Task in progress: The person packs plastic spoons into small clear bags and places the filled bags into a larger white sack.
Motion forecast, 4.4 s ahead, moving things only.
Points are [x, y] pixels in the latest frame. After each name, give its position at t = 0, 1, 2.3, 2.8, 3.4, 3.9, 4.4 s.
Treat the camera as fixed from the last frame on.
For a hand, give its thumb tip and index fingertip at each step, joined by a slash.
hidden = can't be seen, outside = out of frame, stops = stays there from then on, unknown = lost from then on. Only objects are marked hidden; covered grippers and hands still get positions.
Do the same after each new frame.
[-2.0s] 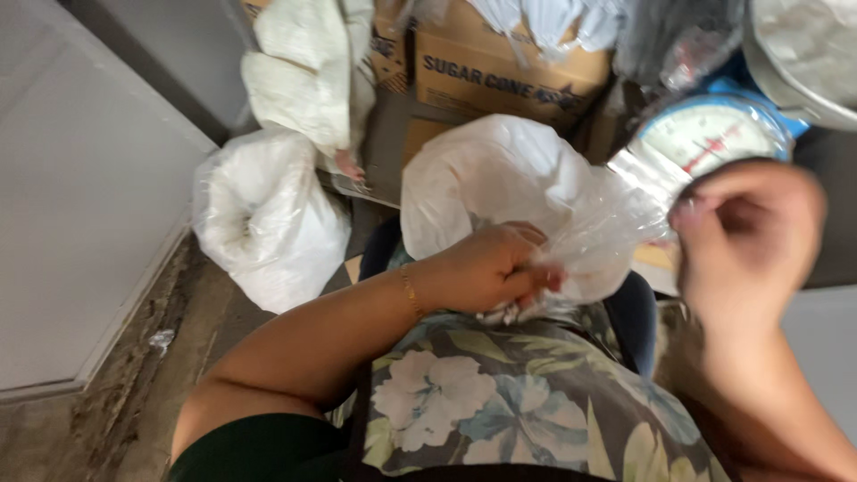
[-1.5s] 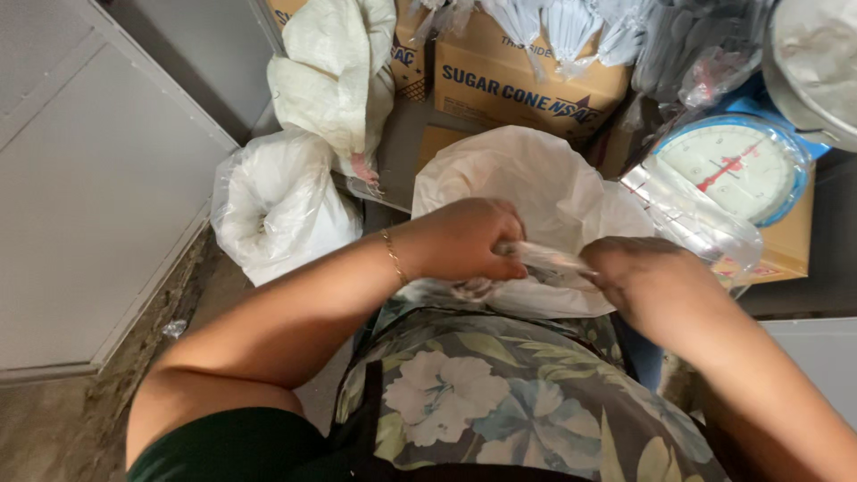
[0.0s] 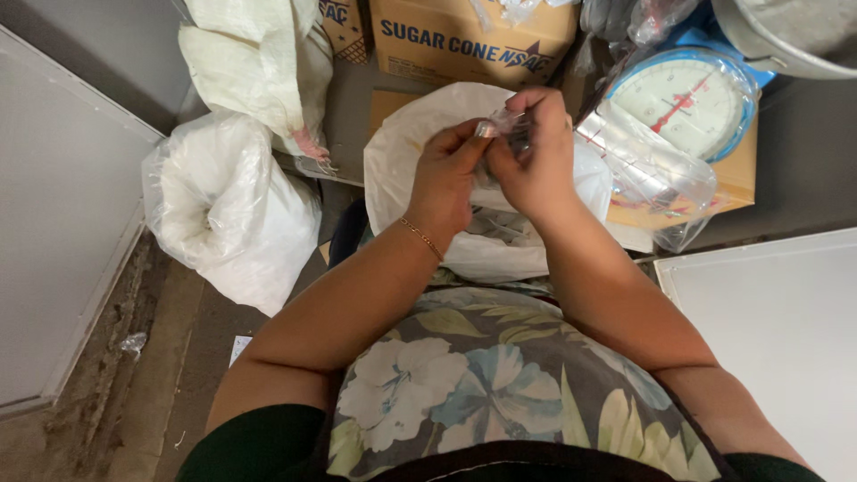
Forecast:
large white plastic sack of cutlery: [485, 187] [485, 187] [485, 187] [494, 162] [479, 174] [484, 168] [484, 168]
small clear packet of spoons: [498, 154] [506, 174] [473, 232] hidden hidden hidden hidden
small clear plastic bag: hidden hidden hidden hidden hidden [649, 153] [665, 124]
left hand: [486, 130]/[494, 121] [502, 183]/[505, 177] [414, 208]/[348, 153] [409, 159]/[406, 109] [397, 172]/[386, 123] [482, 174]/[468, 103] [573, 195]/[591, 138]
right hand: [498, 139]/[517, 108] [499, 150]/[508, 141] [500, 252]/[493, 240] [553, 136]/[608, 99] [452, 157]/[465, 136] [671, 203]/[669, 183] [709, 126]/[713, 121]

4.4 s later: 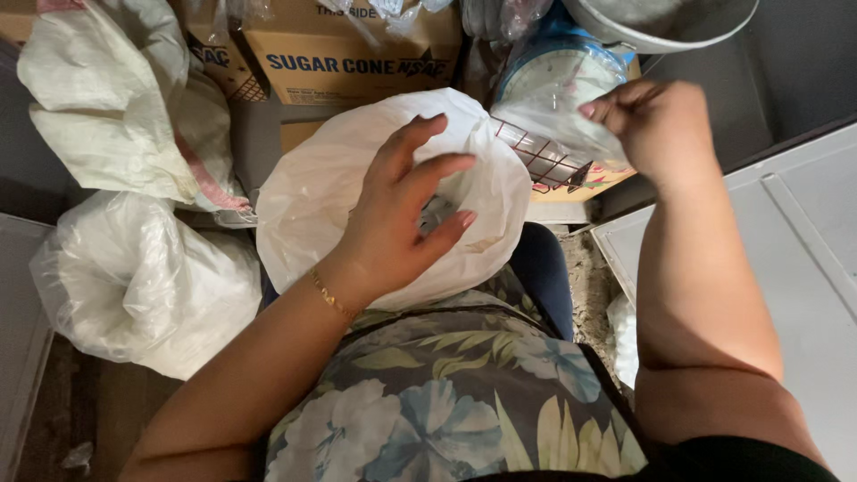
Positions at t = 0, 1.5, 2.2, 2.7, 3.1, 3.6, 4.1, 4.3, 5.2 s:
small clear plastic bag: [556, 120] [360, 261] [404, 223] [413, 214] [389, 175] [264, 151] [372, 211] [354, 232] [346, 255]
left hand: [468, 218]/[467, 161] [378, 235]/[371, 234] [396, 239]/[390, 205] [414, 246]/[414, 223] [356, 195]/[362, 175] [277, 186]/[228, 135] [401, 266]/[381, 236] [410, 280]/[386, 252] [395, 279]/[401, 265]
right hand: [595, 115]/[597, 110] [458, 250]/[451, 232] [448, 208]/[450, 178] [461, 209]/[462, 169] [454, 196]/[437, 171] [400, 170]/[380, 135] [371, 229]/[346, 210] [386, 242]/[360, 225] [355, 243]/[327, 223]

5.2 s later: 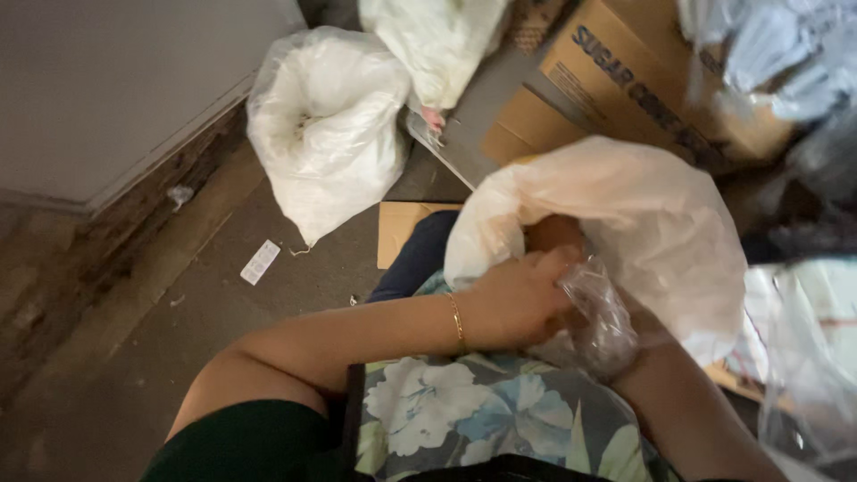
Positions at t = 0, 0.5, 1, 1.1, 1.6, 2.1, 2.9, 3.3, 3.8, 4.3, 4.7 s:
small clear plastic bag: [599, 315] [654, 329] [665, 377] [670, 385] [702, 392] stops
bunch of white plastic spoons and forks: hidden hidden [551, 251] [562, 257] [615, 278] [627, 286] [653, 299] [670, 302] [631, 282] [622, 262] [605, 245]
left hand: [557, 330]/[570, 323] [541, 338]/[542, 332] [534, 351]/[541, 357] [533, 353]/[538, 358] [549, 309]/[515, 319] [604, 230]/[601, 188] [574, 281]/[604, 227] [527, 242]/[527, 237] [627, 351]/[634, 235] [623, 309]/[645, 229] [616, 277]/[618, 231]
right hand: [517, 251]/[509, 215] [523, 260]/[530, 220] [550, 290]/[561, 241] [560, 297]/[571, 250] [609, 307]/[641, 268] [607, 307]/[631, 268] [612, 321]/[635, 290] [627, 331]/[646, 307] [593, 303]/[624, 266] [591, 297]/[624, 246] [585, 319]/[619, 259]

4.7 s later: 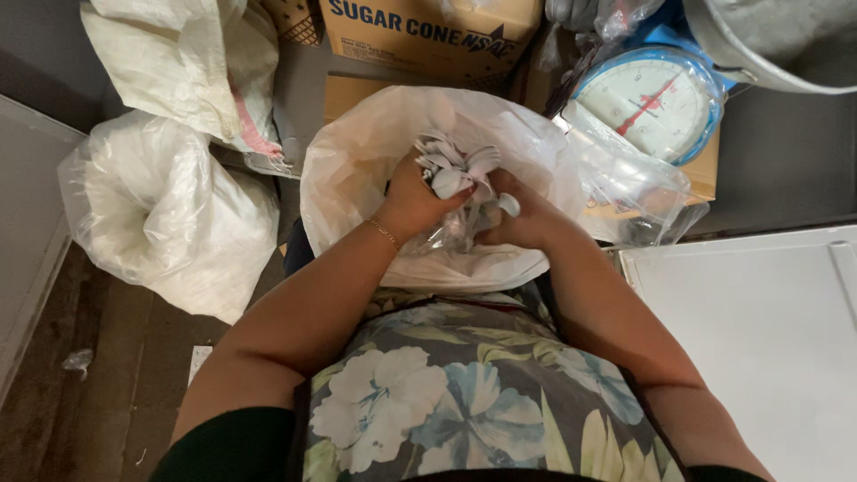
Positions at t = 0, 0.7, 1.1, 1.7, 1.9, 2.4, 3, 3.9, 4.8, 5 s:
small clear plastic bag: [449, 238] [449, 238] [449, 238] [449, 238] [449, 238] [449, 238] [448, 190] [537, 149] [568, 144] [561, 156]
bunch of white plastic spoons and forks: [458, 171] [533, 138] [524, 177] [510, 227] [500, 238] [573, 185] [526, 246] [516, 228] [516, 228] [511, 235]
left hand: [475, 192]/[456, 155] [491, 210]/[479, 112] [530, 131]/[504, 30] [509, 146]/[538, 129] [522, 249]/[538, 165] [444, 180]/[455, 173] [424, 196]/[427, 194] [485, 277]/[517, 250] [468, 197]/[479, 178] [463, 196]/[472, 177]
right hand: [482, 240]/[482, 176] [501, 184]/[510, 143] [504, 240]/[481, 190] [482, 268]/[475, 235] [478, 289]/[458, 259] [549, 229]/[536, 206] [513, 284]/[503, 255] [511, 273]/[486, 239] [495, 259]/[481, 231] [505, 269]/[481, 226]

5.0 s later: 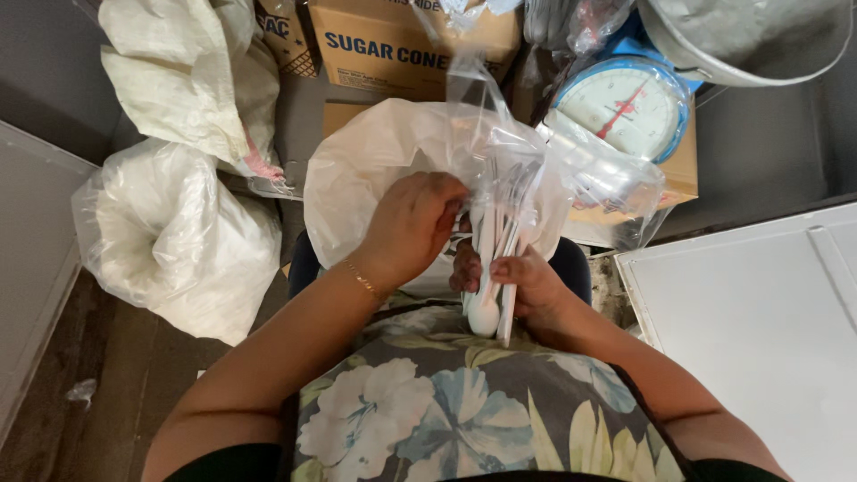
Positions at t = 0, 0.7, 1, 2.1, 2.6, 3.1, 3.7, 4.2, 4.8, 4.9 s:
small clear plastic bag: [495, 150] [495, 166] [501, 164] [489, 221] [497, 168] [493, 151] [613, 130] hidden hidden hidden
bunch of white plastic spoons and forks: [498, 241] [494, 253] [508, 236] [490, 232] [488, 186] [489, 173] [596, 136] hidden hidden hidden
left hand: [450, 206]/[457, 187] [445, 191]/[436, 171] [450, 216]/[463, 192] [502, 192]/[492, 206] [421, 182]/[402, 137] [423, 124]/[427, 124] [444, 103]/[453, 82] [448, 190]/[453, 192] [434, 260]/[431, 222] [432, 257]/[429, 220]
right hand: [494, 274]/[470, 234] [497, 285]/[455, 244] [492, 264]/[470, 231] [538, 205]/[548, 169] [592, 183]/[579, 148] [569, 166]/[579, 122] [694, 152]/[711, 143] [666, 147]/[704, 105] [457, 268]/[456, 240] [458, 266]/[460, 240]

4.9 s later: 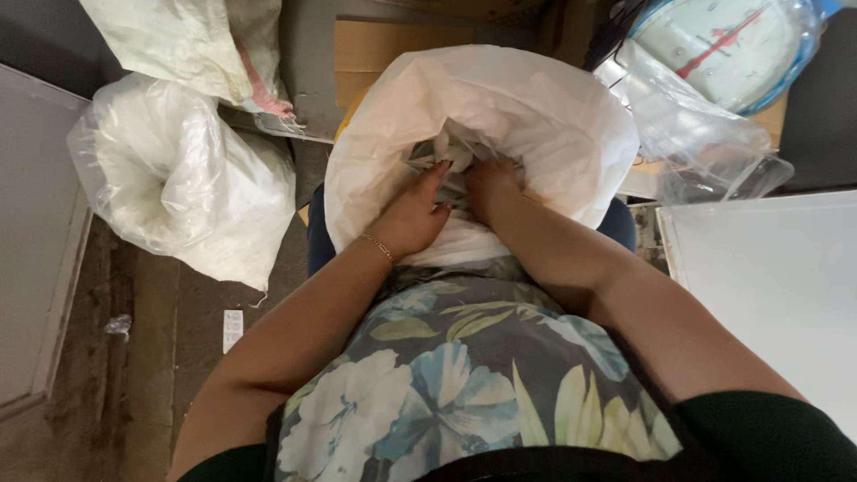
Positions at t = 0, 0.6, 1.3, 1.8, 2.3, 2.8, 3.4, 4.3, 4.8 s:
small bunch of white plastic spoons: hidden [477, 194] [430, 140] [454, 193] [486, 245] [469, 182] [404, 152] [505, 185] [487, 226]
left hand: [448, 206]/[446, 162] [489, 228]/[494, 128] [447, 159]/[454, 173] [473, 172]/[502, 170] [535, 282]/[538, 269] [503, 200]/[497, 209] [431, 139]/[440, 142] [519, 227]/[498, 173] [486, 214]/[509, 213]
right hand: [476, 213]/[480, 183] [498, 206]/[491, 177] [563, 106]/[554, 112] [503, 286]/[482, 196] [486, 203]/[495, 173] [525, 180]/[519, 114] [613, 232]/[599, 223] [536, 159]/[535, 152] [549, 219]/[534, 204]

